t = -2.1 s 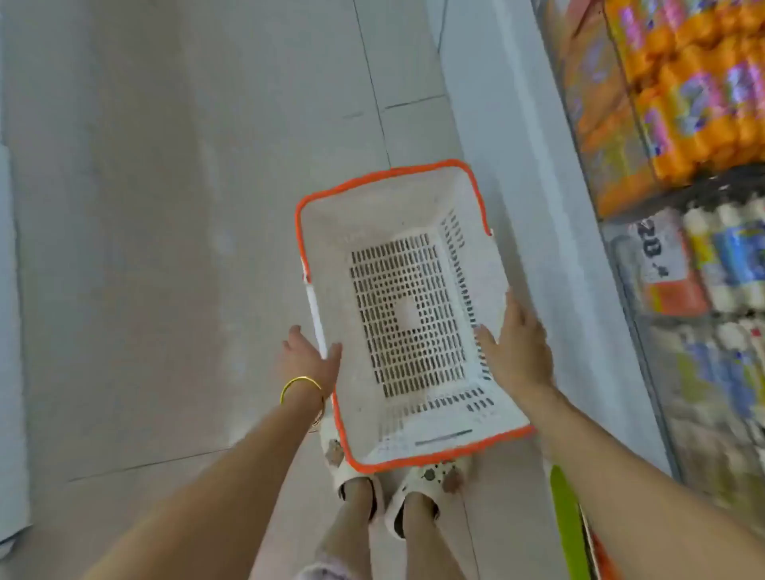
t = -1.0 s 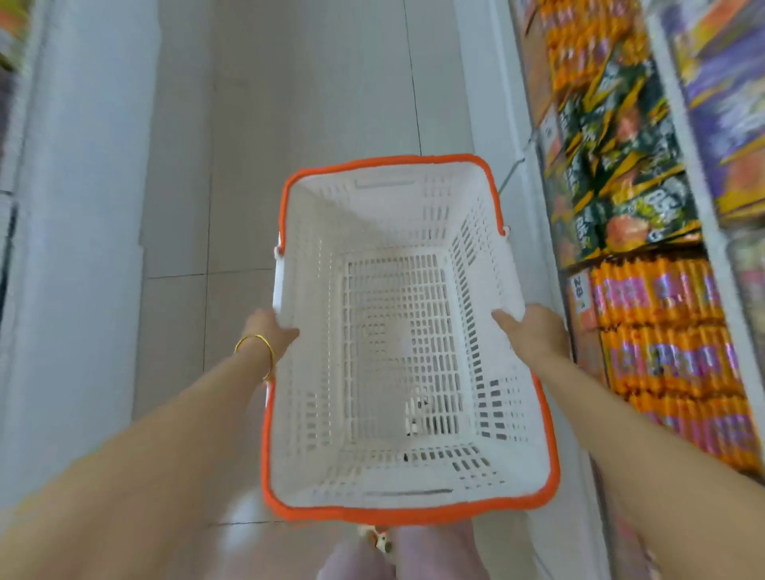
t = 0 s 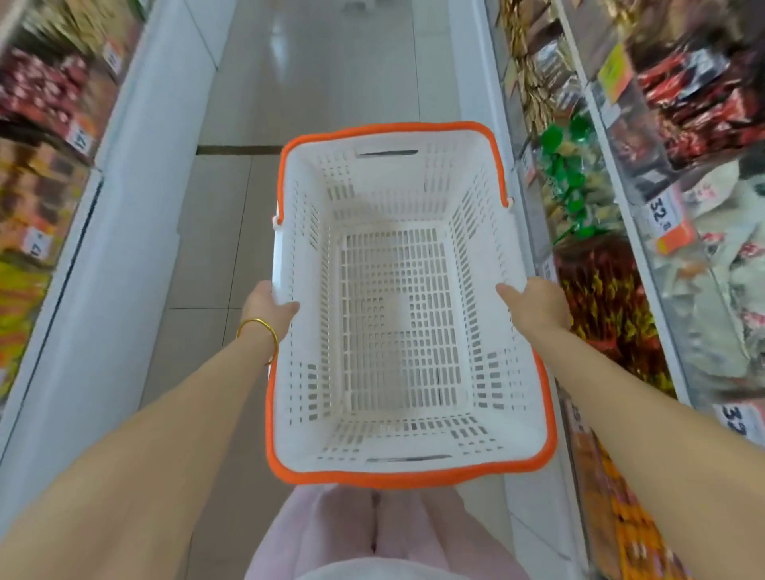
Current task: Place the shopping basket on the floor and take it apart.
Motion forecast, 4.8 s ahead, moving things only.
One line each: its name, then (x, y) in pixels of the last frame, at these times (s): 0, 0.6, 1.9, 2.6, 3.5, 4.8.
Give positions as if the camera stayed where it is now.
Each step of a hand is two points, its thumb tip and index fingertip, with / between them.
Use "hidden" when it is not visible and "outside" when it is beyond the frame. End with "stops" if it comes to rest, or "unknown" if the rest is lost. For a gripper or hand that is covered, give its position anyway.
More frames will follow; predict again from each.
white shopping basket with orange handles: (404, 309) (371, 34) outside outside outside outside
left hand: (294, 301)/(281, 294) (294, 13)/(287, 13) outside outside outside outside
right hand: (503, 281)/(522, 306) (446, 14)/(457, 37) outside outside outside outside

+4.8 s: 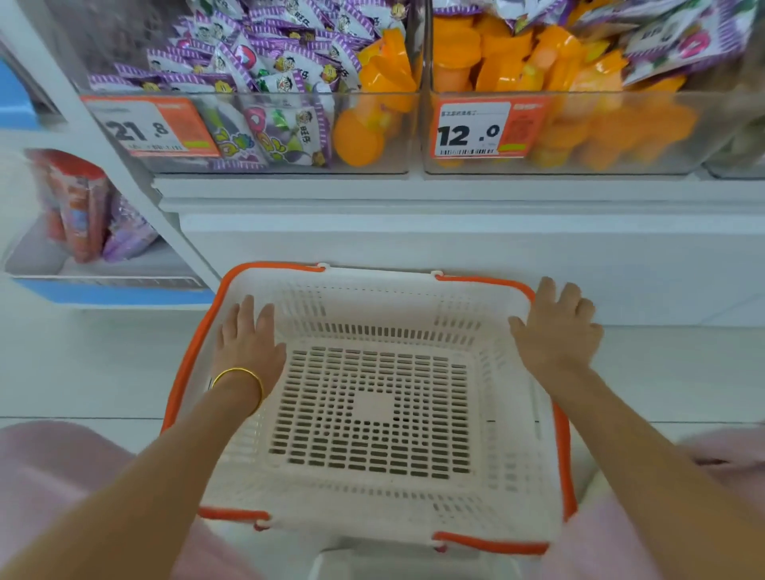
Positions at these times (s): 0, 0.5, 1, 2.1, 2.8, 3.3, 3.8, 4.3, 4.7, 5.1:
white shopping basket with orange handles: (373, 407) (314, 397) (273, 396) (230, 388) (204, 396) (126, 393) (189, 352) (348, 335) (320, 357) (279, 346)
left hand: (281, 338)/(265, 298) (502, 407)/(471, 373) (457, 405)/(449, 395) (403, 396)/(394, 385) (404, 403)/(403, 384) (427, 415)/(412, 356) (668, 437)/(603, 398) outside (757, 443)/(729, 412) (678, 415)/(646, 360)
right hand: (516, 320)/(550, 285) (496, 343)/(502, 323) (459, 335)/(460, 318) (423, 313)/(399, 329) (374, 316)/(379, 302) (386, 293)/(379, 271) (536, 265)/(517, 235) (753, 258)/(716, 215) (649, 298)/(627, 273) (595, 285)/(572, 260)

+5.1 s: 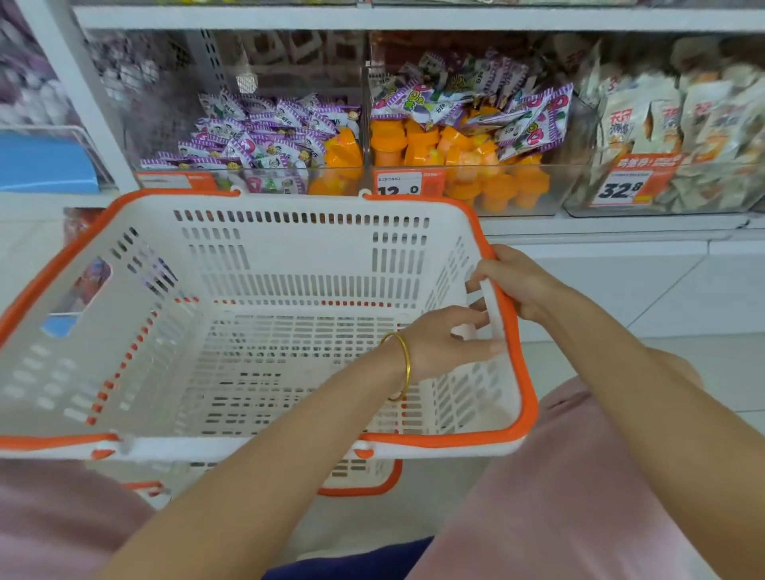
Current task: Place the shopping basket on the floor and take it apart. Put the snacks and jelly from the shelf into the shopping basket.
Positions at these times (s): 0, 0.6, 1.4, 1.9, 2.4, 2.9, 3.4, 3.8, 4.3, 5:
white shopping basket with orange handles: (269, 329) (365, 329) (440, 326) (605, 347) (615, 348) (567, 377) (510, 383) (502, 380) (503, 383) (482, 348)
white shopping basket with orange handles: (257, 460) (257, 460) (257, 460) (257, 460) (257, 460) (266, 377) (183, 377) (150, 374) (259, 273) (259, 273)
left hand: (504, 340)/(499, 319) (216, 268)/(156, 220) (243, 267)/(238, 258) (434, 282)/(411, 266) (473, 321)/(464, 329) (404, 370)/(403, 337) (311, 360)/(314, 327) (300, 359)/(292, 322) (409, 327)/(396, 301) (451, 172)/(440, 172)
right hand: (474, 280)/(459, 265) (466, 259)/(473, 207) (262, 312)/(280, 280) (410, 355)/(421, 357) (457, 371)/(446, 373) (439, 375)/(441, 376) (366, 390)/(374, 382) (355, 371)/(378, 363) (451, 337)/(452, 329) (515, 116)/(528, 82)

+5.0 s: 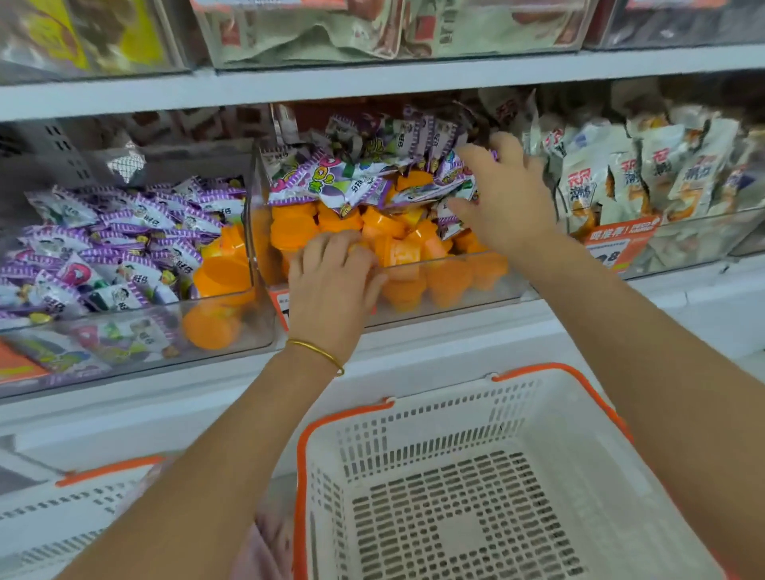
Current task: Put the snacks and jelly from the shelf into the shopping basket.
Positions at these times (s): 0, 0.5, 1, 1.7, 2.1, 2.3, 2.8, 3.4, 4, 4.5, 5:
small bunch of purple snack packets: (454, 182) (451, 188) (441, 179) (424, 167) (463, 160) (513, 180) (430, 517) (416, 504) stops
large bunch of purple snack packets: (359, 165) (359, 165) (359, 165) (359, 165) (359, 165) (359, 165) (359, 165) (359, 165) (359, 165) (359, 165) (384, 174)
left hand: (382, 277)/(368, 273) (375, 277)/(366, 275) (364, 240)/(352, 234) (357, 238)/(345, 232) (359, 250)/(342, 234) (360, 248)/(344, 220) (363, 315)/(351, 265) (335, 283)/(321, 272) (336, 263)/(325, 255) (352, 301)/(336, 282) (380, 170)/(332, 123)
right hand: (453, 192)/(461, 149) (435, 207)/(469, 164) (427, 154)/(478, 165) (377, 151)/(452, 151) (478, 166)/(497, 148) (528, 189)/(541, 169) (433, 517)/(444, 504) (458, 299)/(458, 274) (410, 254)/(427, 253) (417, 301)/(434, 296) (420, 152)/(468, 134)

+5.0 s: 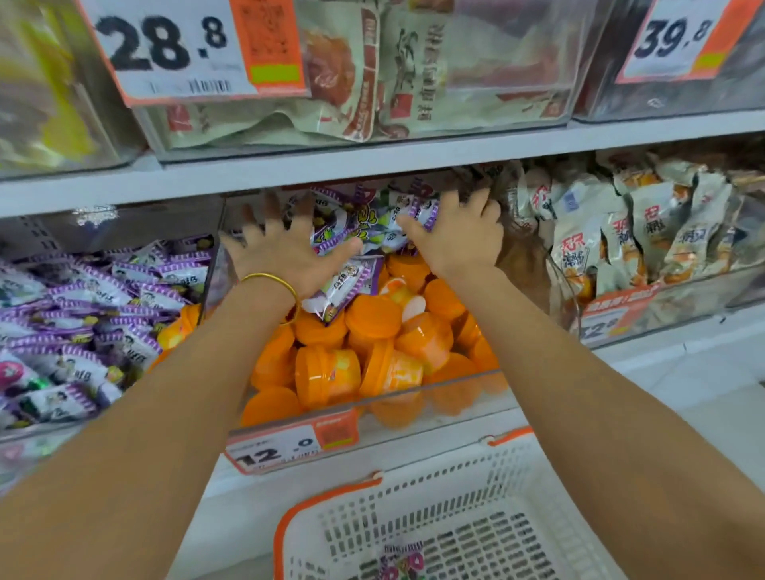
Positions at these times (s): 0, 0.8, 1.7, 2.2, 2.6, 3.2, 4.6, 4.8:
large bunch of purple snack packets: (365, 239) (366, 261) (378, 294) (387, 273) (403, 275) (406, 261) outside outside
left hand: (359, 239)/(306, 187) (384, 266)/(340, 202) (421, 342)/(355, 244) (400, 317)/(354, 232) (426, 329)/(380, 236) (423, 307)/(396, 213) outside/(381, 539) (392, 550)/(390, 514)
right hand: (402, 215)/(453, 193) (385, 208)/(410, 221) (441, 263)/(448, 265) (442, 257)/(444, 263) (463, 268)/(465, 281) (470, 256)/(466, 286) outside/(432, 568) (462, 579)/(458, 554)

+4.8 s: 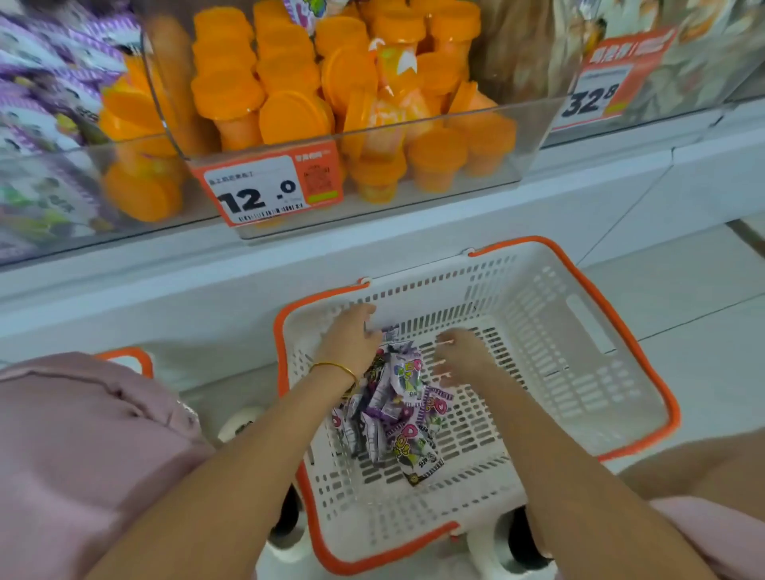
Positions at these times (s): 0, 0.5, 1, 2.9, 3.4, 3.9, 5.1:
single purple snack packet: (311, 12) (311, 12) outside hidden hidden hidden hidden
bunch of orange jelly cups: (353, 96) (353, 96) (353, 96) (347, 103) (353, 101) (352, 84) outside
left hand: (379, 327)/(377, 305) (310, 2)/outside (316, 36)/(293, 32) (327, 145)/(280, 35) (319, 131)/(294, 67) (346, 112)/(312, 47) (493, 32)/outside
right hand: (439, 349)/(437, 338) outside outside (352, 90)/(368, 35) (376, 112)/(364, 38) (378, 98)/(361, 41) (466, 45)/outside

